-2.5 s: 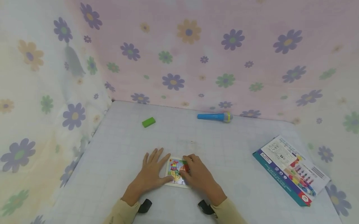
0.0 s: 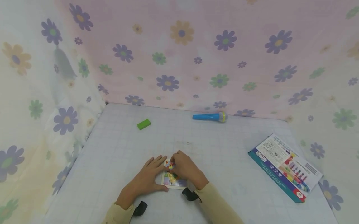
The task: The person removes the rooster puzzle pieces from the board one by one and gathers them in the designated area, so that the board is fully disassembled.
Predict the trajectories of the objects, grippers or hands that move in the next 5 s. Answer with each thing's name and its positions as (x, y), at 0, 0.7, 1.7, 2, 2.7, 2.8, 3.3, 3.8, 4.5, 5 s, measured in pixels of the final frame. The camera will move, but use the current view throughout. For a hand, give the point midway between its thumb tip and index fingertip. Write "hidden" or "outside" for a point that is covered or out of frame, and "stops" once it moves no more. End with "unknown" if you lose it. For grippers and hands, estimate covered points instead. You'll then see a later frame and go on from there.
puzzle piece with red rooster comb: (169, 164) (170, 164) (180, 138) (180, 131) stops
light blue puzzle piece: (176, 166) (176, 166) (176, 166) (176, 166) (176, 166) (176, 166) (176, 166) (175, 166) (172, 175) (170, 182)
right hand: (173, 168) (172, 167) (184, 138) (183, 132) (180, 161) (181, 166) (180, 170) (180, 169) (178, 170) (174, 185)

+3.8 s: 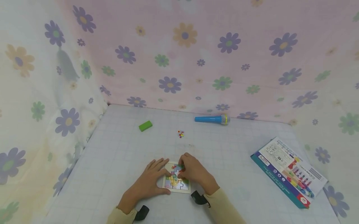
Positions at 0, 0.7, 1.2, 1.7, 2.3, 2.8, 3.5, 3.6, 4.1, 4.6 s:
light blue puzzle piece: (177, 169) (174, 178) (172, 185) (177, 175) (190, 137) (191, 134) stops
right hand: (181, 172) (180, 173) (175, 188) (181, 176) (196, 139) (195, 135) stops

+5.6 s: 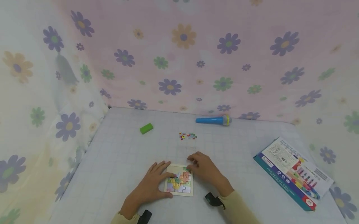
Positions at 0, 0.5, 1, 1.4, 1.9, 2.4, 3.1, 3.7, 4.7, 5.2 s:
green and orange puzzle piece: (186, 170) (186, 170) (186, 170) (186, 170) (186, 171) (187, 171) (188, 170) (201, 137) stops
right hand: (191, 163) (191, 176) (192, 176) (192, 176) (191, 176) (191, 175) (192, 169) (206, 137) (192, 154) (176, 182)

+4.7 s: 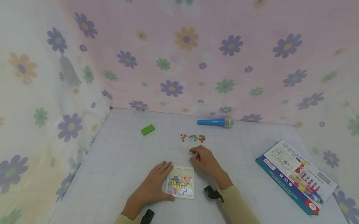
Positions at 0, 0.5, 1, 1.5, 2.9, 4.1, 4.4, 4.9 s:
green, yellow and purple puzzle piece: (173, 181) (173, 181) (173, 182) (173, 181) (172, 181) (173, 181) (179, 165) (185, 148)
right hand: (193, 156) (177, 184) (178, 181) (177, 182) (178, 182) (177, 180) (184, 164) (190, 147)

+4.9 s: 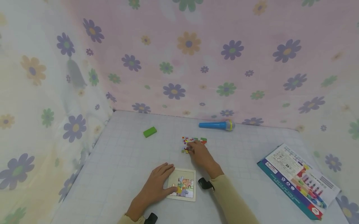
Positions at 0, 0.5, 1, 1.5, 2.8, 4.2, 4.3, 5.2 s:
blue, green and yellow puzzle piece: (181, 183) (181, 183) (181, 183) (181, 183) (181, 183) (181, 184) (181, 184) (190, 161)
right hand: (192, 150) (193, 151) (192, 150) (192, 150) (184, 186) (185, 183) (185, 183) (195, 161)

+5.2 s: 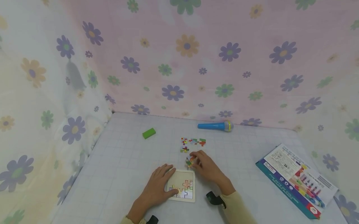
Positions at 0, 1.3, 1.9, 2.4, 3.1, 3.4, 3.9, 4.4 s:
blue, green and yellow puzzle piece: (190, 162) (193, 150) stops
orange puzzle piece: (188, 184) (188, 184) (187, 184) (188, 184) (188, 176) (197, 162) (201, 150) (202, 150)
right hand: (194, 162) (192, 177) (188, 191) (190, 188) (193, 177) (201, 163) (205, 151) (207, 152)

